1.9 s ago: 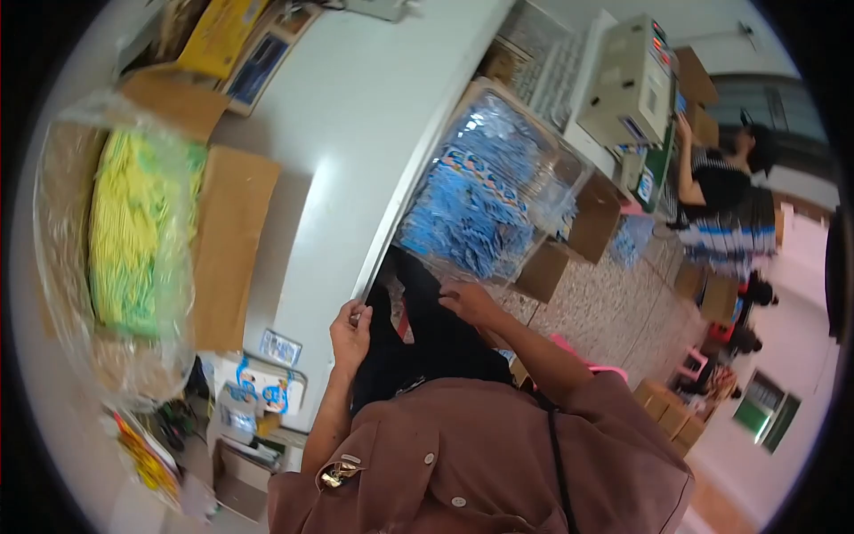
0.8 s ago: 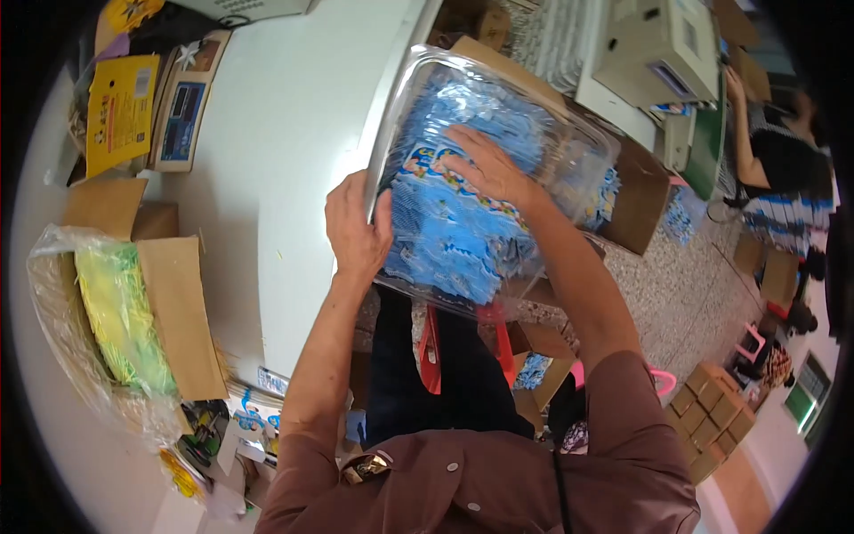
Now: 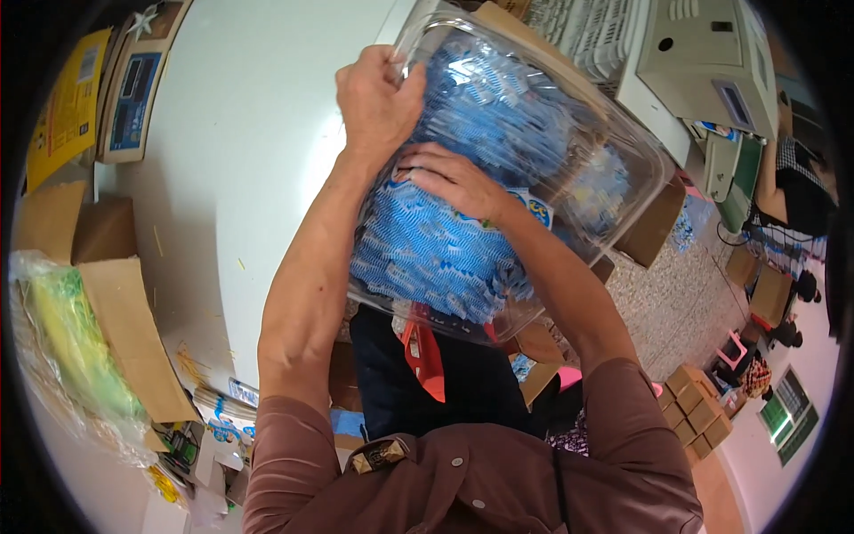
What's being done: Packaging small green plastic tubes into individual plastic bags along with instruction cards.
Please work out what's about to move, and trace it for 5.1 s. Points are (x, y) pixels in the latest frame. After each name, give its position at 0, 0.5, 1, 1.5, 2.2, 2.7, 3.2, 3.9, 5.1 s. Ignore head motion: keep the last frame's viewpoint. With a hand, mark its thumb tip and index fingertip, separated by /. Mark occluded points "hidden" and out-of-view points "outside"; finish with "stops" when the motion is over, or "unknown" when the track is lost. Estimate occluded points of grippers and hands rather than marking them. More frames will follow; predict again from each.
clear plastic tray of blue packets: (496, 180) (514, 176) (520, 188) (520, 188) (509, 190) (514, 191) (503, 187) (503, 186) (499, 170)
left hand: (423, 68)/(401, 62) (418, 69)/(397, 63) (503, 183)/(507, 152) (433, 270)/(461, 189) (561, 269)/(557, 208) (530, 307)/(534, 236) (484, 236)/(463, 177) (386, 313)/(381, 318) (392, 276)/(387, 250)
right hand: (417, 178)/(405, 173) (403, 199)/(396, 185) (507, 217)/(515, 189) (473, 271)/(505, 207) (606, 193)/(616, 166) (613, 204)/(626, 164) (611, 190)/(627, 147) (612, 185)/(626, 150) (660, 196)/(646, 174)

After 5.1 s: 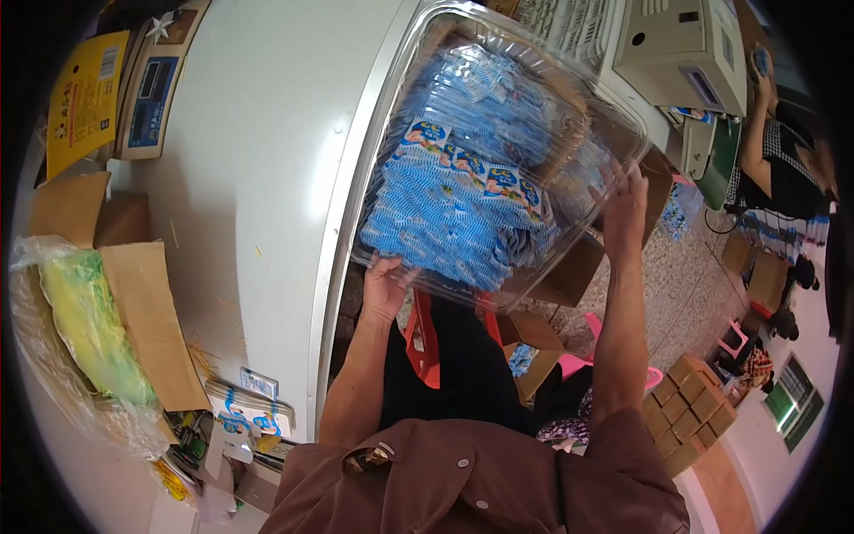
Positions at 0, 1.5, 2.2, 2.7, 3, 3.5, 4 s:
left hand: (397, 262)/(391, 240) (353, 309)/(354, 298) (397, 289)/(388, 286) (536, 290)/(524, 287) (591, 272)/(580, 269) (713, 268)/(709, 268) (716, 309)/(713, 305)
right hand: (638, 177)/(626, 160) (511, 372)/(511, 367) (531, 392)/(527, 389) (621, 378)/(618, 372) (651, 360)/(648, 354) (675, 370)/(674, 368) (716, 359)/(713, 357)

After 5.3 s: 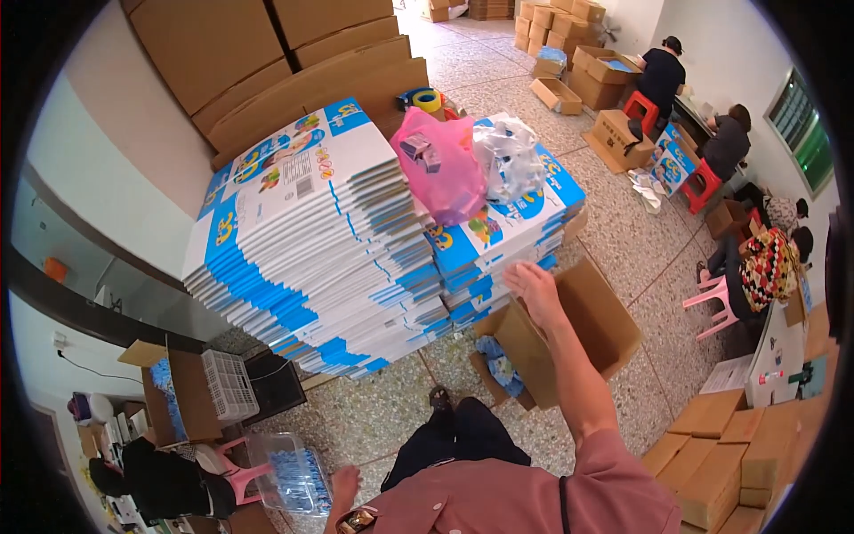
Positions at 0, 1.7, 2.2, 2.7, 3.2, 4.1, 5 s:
stack of blue-and-white bag bundles: hidden (496, 152) (487, 164) (492, 180) (489, 164) (480, 180) (486, 187)
translucent white plastic bag: (507, 158) (491, 132) (488, 125) stops
left hand: (360, 475)/(361, 476) (491, 149)/(486, 149) (485, 157)/(487, 159) (485, 170)/(488, 170) (481, 155)/(485, 155) (472, 168)/(480, 171) (468, 178)/(483, 179)
right hand: (517, 266)/(508, 263) (507, 162)/(500, 145) (491, 163)/(487, 150) (525, 175)/(511, 158) (492, 172)/(500, 160) (478, 141)/(477, 145) (512, 163)/(521, 165)

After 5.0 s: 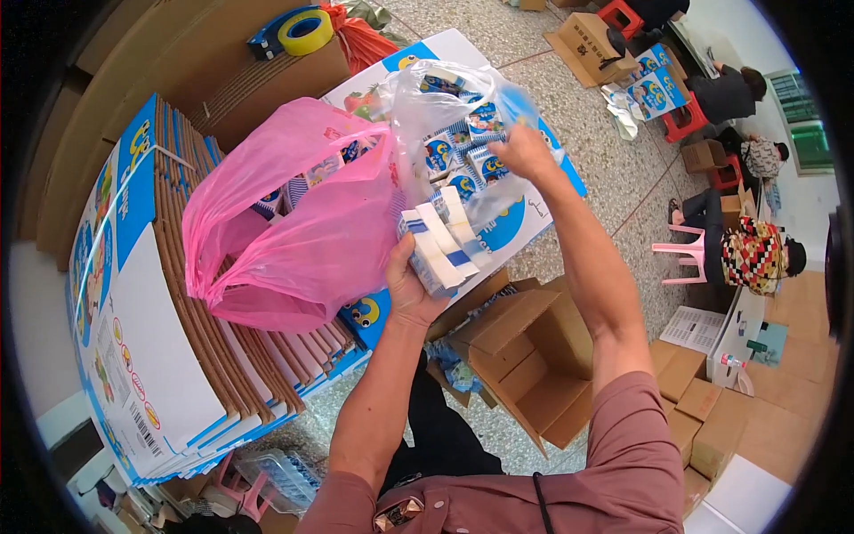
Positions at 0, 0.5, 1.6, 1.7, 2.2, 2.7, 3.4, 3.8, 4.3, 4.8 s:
stack of blue-and-white bag bundles: (443, 243) (438, 243) (439, 245) (437, 246) (448, 237) (421, 255) (436, 278) (439, 280) (447, 355) (411, 489)
left hand: (407, 235)/(436, 210) (400, 240)/(430, 215) (389, 243)/(420, 218) (387, 244)/(418, 219) (389, 246)/(429, 211) (368, 264)/(415, 220) (365, 288)/(413, 249) (369, 289)/(425, 245) (403, 371)/(439, 323) (390, 502)/(411, 470)
right hand: (485, 147)/(500, 145) (482, 174)/(505, 160) (473, 131)/(487, 104) (476, 132)/(487, 107) (510, 208)/(502, 190) (492, 182)/(482, 189) (475, 121)/(486, 101) (536, 136)/(532, 123) (501, 352)/(492, 318) (418, 494)/(427, 460)

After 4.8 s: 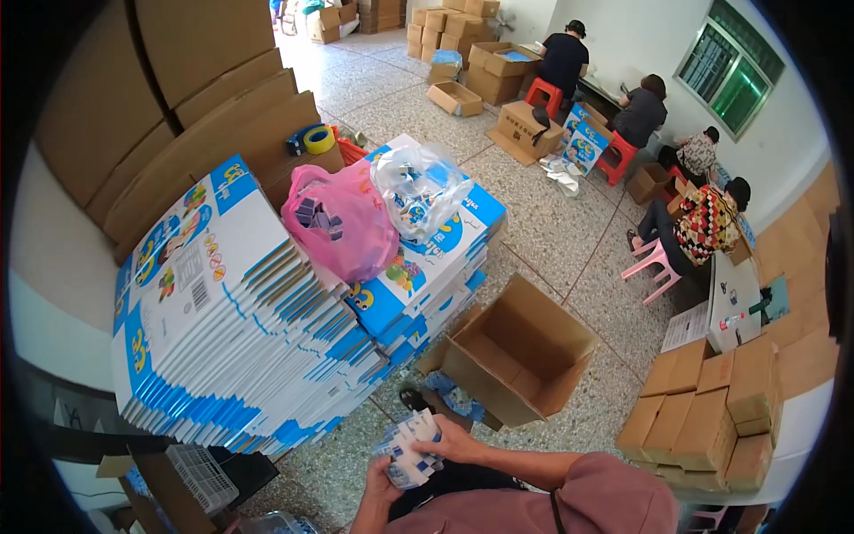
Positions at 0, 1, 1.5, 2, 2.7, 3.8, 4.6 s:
stack of blue-and-white bag bundles: (410, 450) outside outside outside hidden hidden hidden
left hand: (388, 458)/(410, 437) outside outside outside unknown
right hand: (414, 443)/(423, 422) outside outside outside unknown

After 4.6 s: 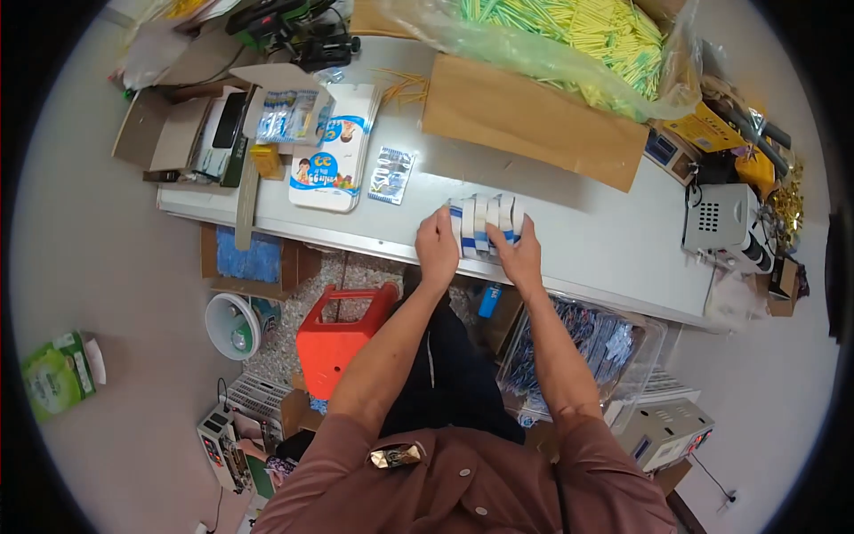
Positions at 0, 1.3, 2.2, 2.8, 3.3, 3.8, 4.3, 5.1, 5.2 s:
stack of blue-and-white bag bundles: (484, 226) (460, 197) (628, 176) (633, 189) stops
red plastic stool: (342, 340) (342, 340) (342, 340) (367, 333) (369, 337) (375, 335) (387, 337) hidden hidden
left hand: (450, 213)/(447, 215) (451, 218)/(431, 185) (613, 200)/(596, 165) (409, 332)/(415, 327) (448, 321)/(456, 318) (472, 311)/(479, 309) (470, 264)/(477, 261) (422, 297)/(428, 289) (420, 297)/(422, 285)
right hand: (492, 229)/(514, 216) (464, 205)/(491, 191) (631, 194)/(640, 188) (487, 300)/(497, 293) (440, 322)/(440, 318) (444, 318)/(445, 313) (418, 299)/(421, 291) (460, 223)/(466, 217) (444, 206)/(456, 194)

